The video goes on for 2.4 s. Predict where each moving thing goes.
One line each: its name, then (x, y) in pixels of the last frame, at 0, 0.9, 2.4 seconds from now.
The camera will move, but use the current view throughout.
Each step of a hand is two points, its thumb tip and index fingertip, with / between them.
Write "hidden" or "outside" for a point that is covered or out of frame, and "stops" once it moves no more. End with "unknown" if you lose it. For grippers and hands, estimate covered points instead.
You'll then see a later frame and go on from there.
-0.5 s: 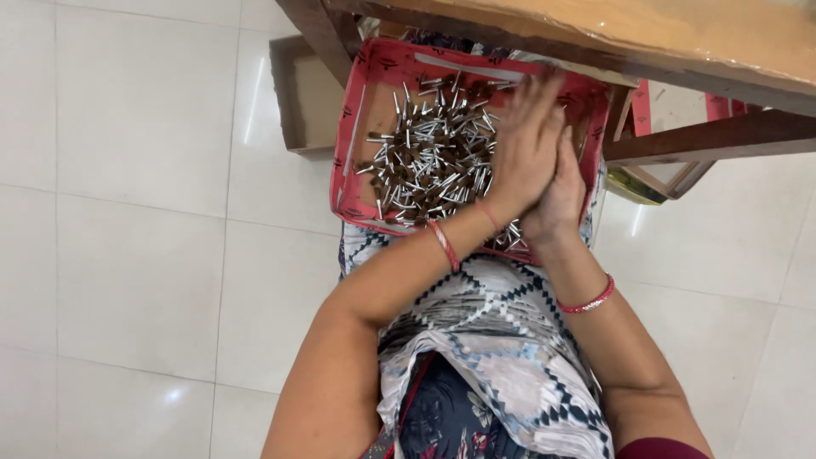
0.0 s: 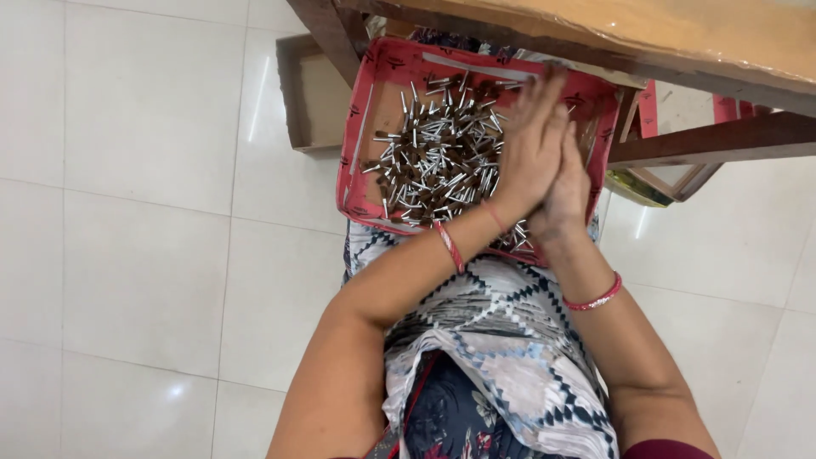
bunch of small brown-bristled brush heads: (532, 97) (551, 117) (547, 113)
right hand: (581, 133)/(559, 114) (579, 132)/(561, 105) (582, 128)/(558, 96)

